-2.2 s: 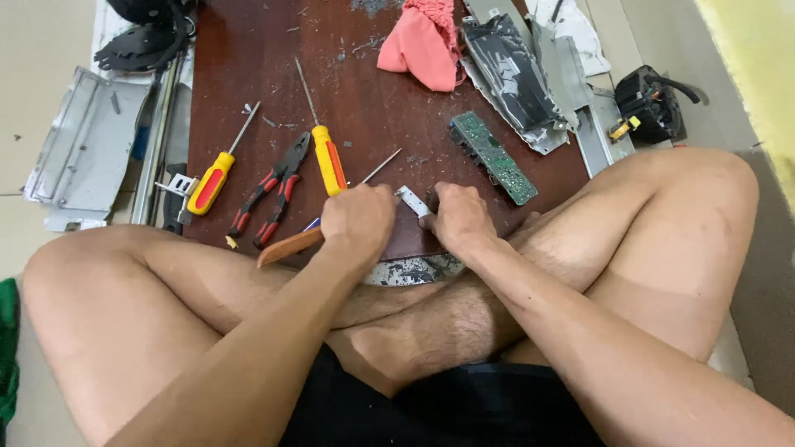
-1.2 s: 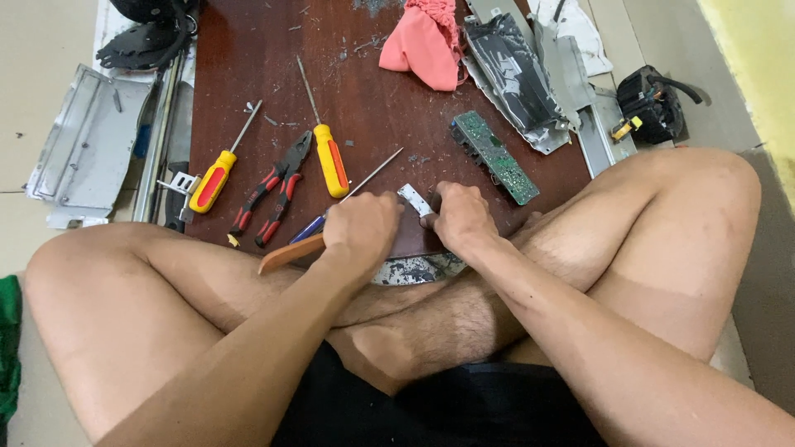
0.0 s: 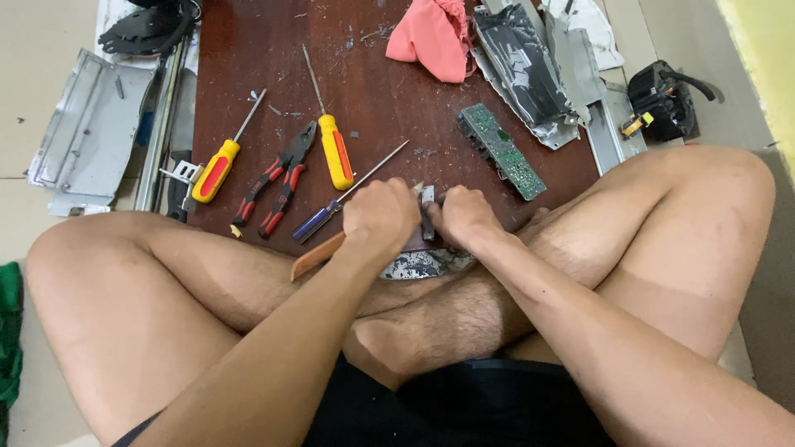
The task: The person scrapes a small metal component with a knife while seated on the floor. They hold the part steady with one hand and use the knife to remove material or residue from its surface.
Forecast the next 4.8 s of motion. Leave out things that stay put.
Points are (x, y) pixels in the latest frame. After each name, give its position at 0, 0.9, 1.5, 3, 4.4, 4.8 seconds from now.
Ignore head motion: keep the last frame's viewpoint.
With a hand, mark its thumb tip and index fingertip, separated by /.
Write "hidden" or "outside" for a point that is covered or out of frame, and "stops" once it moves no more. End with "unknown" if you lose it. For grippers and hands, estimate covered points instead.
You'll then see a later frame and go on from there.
wooden-handled knife: (350, 235) (391, 222) (386, 221) (364, 239) (358, 241) (356, 244)
left hand: (406, 194)/(393, 204) (412, 197)/(396, 208) (415, 199)/(409, 207) (410, 200)/(400, 211) stops

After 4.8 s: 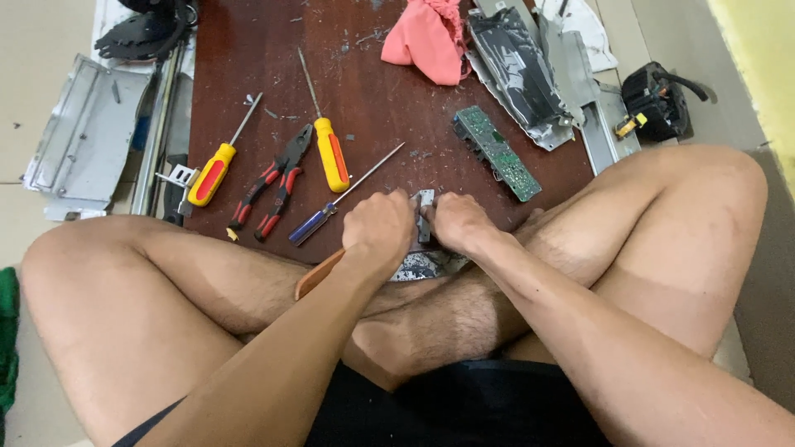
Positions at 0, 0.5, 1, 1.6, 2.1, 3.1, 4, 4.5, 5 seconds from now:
wooden-handled knife: (353, 246) (351, 245) (352, 243) (357, 244) (360, 219) (348, 239) (362, 222) (348, 239) (347, 234)
small metal component: (425, 212) (425, 212) (426, 211) (424, 211) (424, 200) (419, 200) stops
left hand: (400, 208)/(396, 214) (402, 210)/(395, 216) (396, 207)/(399, 214) (404, 208)/(397, 219) (385, 193)/(380, 205) (381, 201)/(380, 202) (389, 196)/(380, 202) (402, 207)/(395, 213) (390, 203)/(386, 210)
right hand: (424, 214)/(432, 222) (427, 211)/(434, 220) (423, 217)/(431, 222) (424, 214)/(431, 221) (433, 207)/(434, 205) (443, 208)/(434, 212) (441, 209)/(438, 214) (434, 214)/(431, 210) (432, 213)/(425, 211)

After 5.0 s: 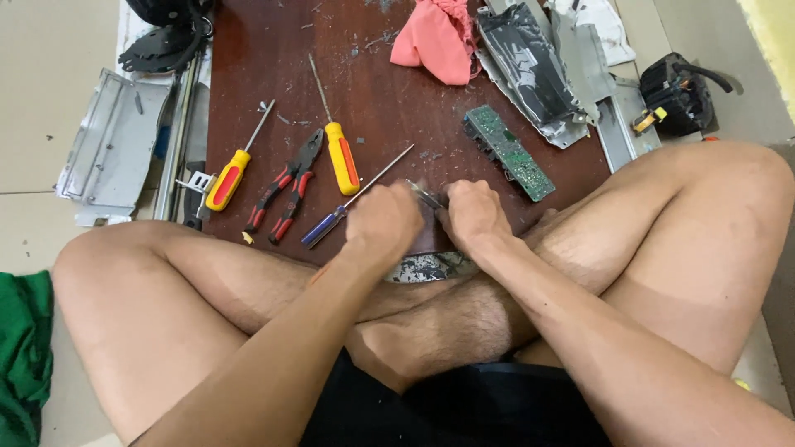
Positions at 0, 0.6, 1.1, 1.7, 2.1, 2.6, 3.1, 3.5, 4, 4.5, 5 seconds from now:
wooden-handled knife: (360, 236) (346, 234) (341, 231) (333, 235) (338, 239) (333, 236) (332, 239) (334, 241) (330, 242) (326, 238) (326, 252)
small metal component: (430, 199) (428, 199) (426, 198) (425, 197) (425, 196) (424, 196) (423, 195) (422, 195) (423, 196) (422, 196) (413, 197)
left hand: (403, 205)/(400, 211) (386, 195)/(386, 198) (380, 189)/(383, 195) (380, 197)/(382, 206) (382, 197)/(384, 205) (376, 199)/(382, 209) (387, 191)/(382, 204) (378, 196)/(382, 204) (376, 202)/(378, 210) (383, 190)/(368, 199) (386, 212)/(370, 219)
right hand: (446, 214)/(439, 212) (448, 217)/(441, 215) (446, 218)/(442, 216) (444, 218)/(444, 216) (447, 221)/(441, 218) (446, 216)/(443, 215) (445, 216)/(442, 212) (452, 217)/(440, 218) (449, 218)/(441, 216) (446, 215)/(440, 215) (426, 214)/(434, 204)

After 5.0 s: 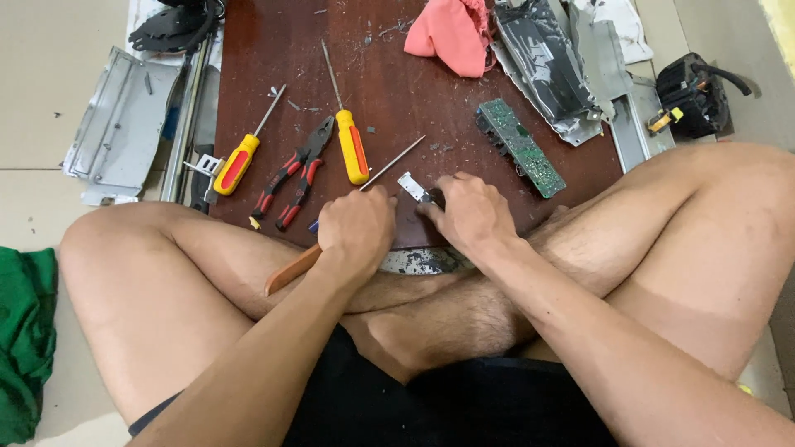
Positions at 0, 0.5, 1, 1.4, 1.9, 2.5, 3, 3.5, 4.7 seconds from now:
wooden-handled knife: (328, 245) (336, 242) (347, 248) (346, 249) (339, 244) (338, 252) (331, 238) (343, 233) (328, 224)
left hand: (389, 206)/(373, 213) (389, 206)/(387, 209) (393, 212)/(396, 206) (394, 209)/(395, 213) (380, 208)/(384, 216) (385, 212)/(379, 219) (382, 199)/(378, 201) (392, 190)/(392, 199) (382, 186)/(379, 192)

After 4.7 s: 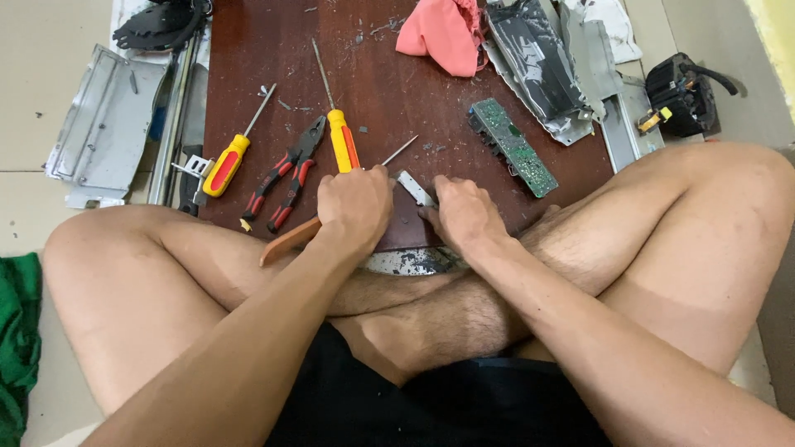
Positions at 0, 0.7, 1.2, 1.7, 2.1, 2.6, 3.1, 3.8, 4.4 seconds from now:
wooden-handled knife: (324, 221) (327, 237) (321, 232) (338, 242) (331, 242) (327, 240) (322, 235) (322, 229) (317, 224)
left hand: (378, 184)/(375, 190) (387, 203)/(380, 215) (372, 200)/(371, 203) (383, 211)/(388, 216) (385, 211)/(382, 214) (380, 206)/(383, 211) (378, 204)/(381, 212) (373, 197)/(378, 201) (361, 187)/(365, 191)

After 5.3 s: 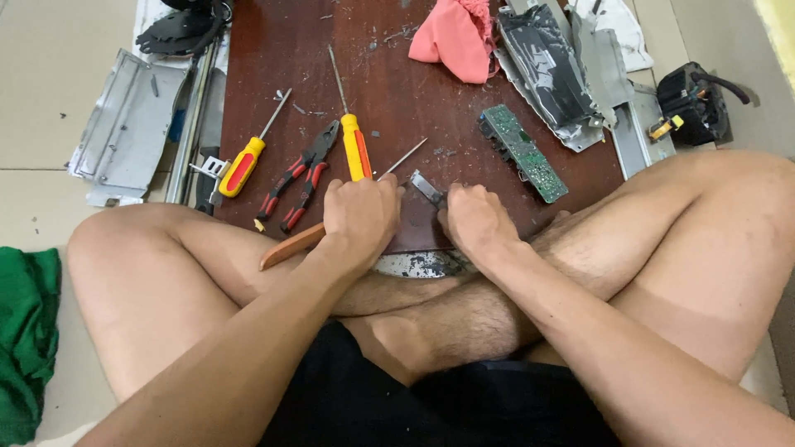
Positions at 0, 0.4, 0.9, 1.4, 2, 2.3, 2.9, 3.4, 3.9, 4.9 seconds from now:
wooden-handled knife: (329, 227) (346, 234) (330, 232) (281, 199) (290, 166) stops
small metal component: (429, 190) (428, 191) (432, 203) (443, 203) (454, 193) (457, 191) (457, 191) (457, 189) (462, 187) (452, 197)
blue-handled screwdriver: (370, 185) (370, 185) (370, 185) (370, 185) (368, 198) (404, 247) (426, 250) (422, 253) (411, 253) (406, 261)
left hand: (389, 193)/(383, 199) (406, 204)/(401, 209) (392, 203)/(380, 208) (332, 170)/(331, 174) (359, 224)/(356, 207) (406, 256)/(414, 236) (430, 268)/(438, 246) (415, 263)/(423, 251) (408, 266)/(417, 250) (407, 267)/(423, 256)
right hand: (447, 218)/(456, 212) (442, 213)/(447, 217) (452, 220)/(462, 222) (463, 216)/(468, 193) (469, 205)/(465, 193) (471, 204)/(469, 192) (471, 202)/(469, 193) (471, 201)/(469, 190) (477, 190)/(471, 188) (462, 207)/(463, 197)

